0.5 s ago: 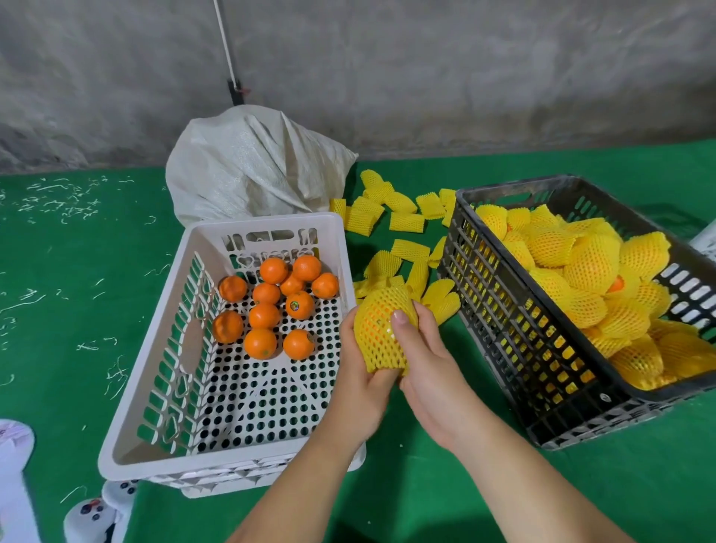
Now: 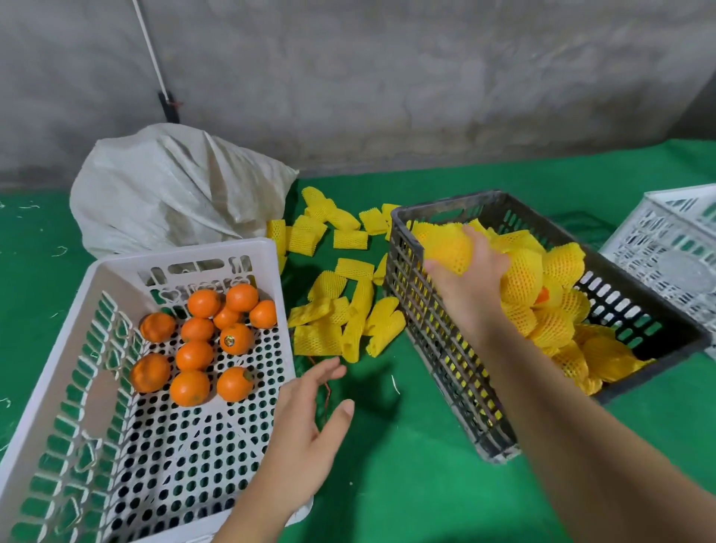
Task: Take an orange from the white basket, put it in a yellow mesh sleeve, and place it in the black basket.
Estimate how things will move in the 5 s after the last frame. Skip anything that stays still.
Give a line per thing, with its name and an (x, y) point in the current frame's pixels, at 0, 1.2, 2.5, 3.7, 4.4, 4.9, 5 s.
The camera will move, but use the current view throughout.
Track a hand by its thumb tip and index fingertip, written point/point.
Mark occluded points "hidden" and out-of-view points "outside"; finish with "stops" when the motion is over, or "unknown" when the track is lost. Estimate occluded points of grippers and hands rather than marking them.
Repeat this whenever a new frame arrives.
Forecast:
orange wrapped in yellow mesh: (446, 249) (460, 243) stops
orange: (235, 384) (238, 378) (292, 393) (268, 369) (262, 371) (320, 374) (335, 369)
yellow mesh sleeve: (354, 336) (337, 318) (289, 375) (252, 372) (251, 374) (320, 376) (338, 371)
left hand: (350, 402)/(340, 358) (252, 390)/(229, 372) (313, 387)/(306, 364) (288, 368)/(273, 347) (286, 375)/(257, 343) (326, 396)/(298, 347) (325, 399)/(308, 351)
right hand: (428, 259)/(463, 224) (350, 344)/(345, 335) (323, 362)/(323, 353) (306, 380)/(295, 359) (293, 396)/(292, 396) (300, 380)/(345, 329) (316, 376)/(344, 327)

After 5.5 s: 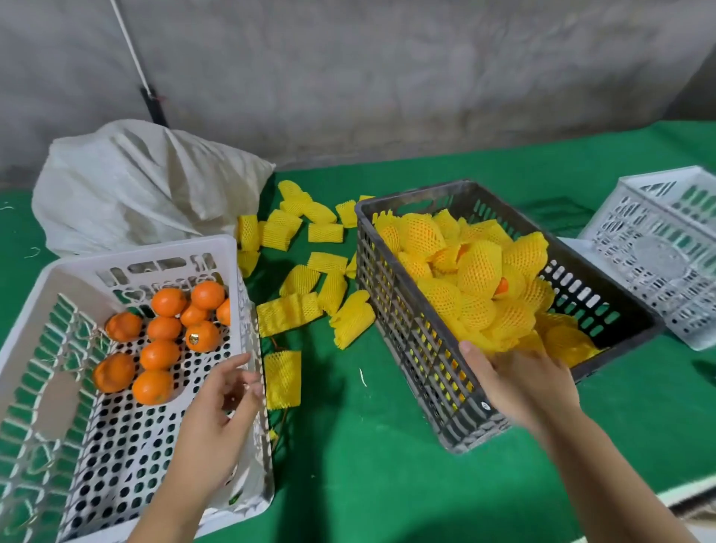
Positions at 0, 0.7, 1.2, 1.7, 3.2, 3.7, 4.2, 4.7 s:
yellow mesh sleeve: (521, 349) hidden hidden hidden (487, 361) stops
orange: (153, 386) (153, 386) (167, 392) (241, 348) (258, 396) (260, 367) (288, 363) (276, 354)
yellow mesh sleeve: (283, 378) (283, 378) (282, 367) (290, 331) (253, 349) (267, 324) (281, 328) (269, 336)
left hand: (257, 386)/(252, 357) (186, 401)/(163, 369) (184, 391)/(158, 378) (246, 348)/(250, 327) (294, 395)/(254, 361) (278, 375)/(248, 353) (297, 375)/(264, 344) (303, 366)/(265, 328)
right hand: (468, 336)/(487, 378) (292, 438)/(279, 413) (295, 360)/(306, 352) (280, 335)/(294, 322) (287, 368)/(275, 363) (305, 364)/(295, 353) (324, 344)/(309, 332) (317, 338)/(306, 326)

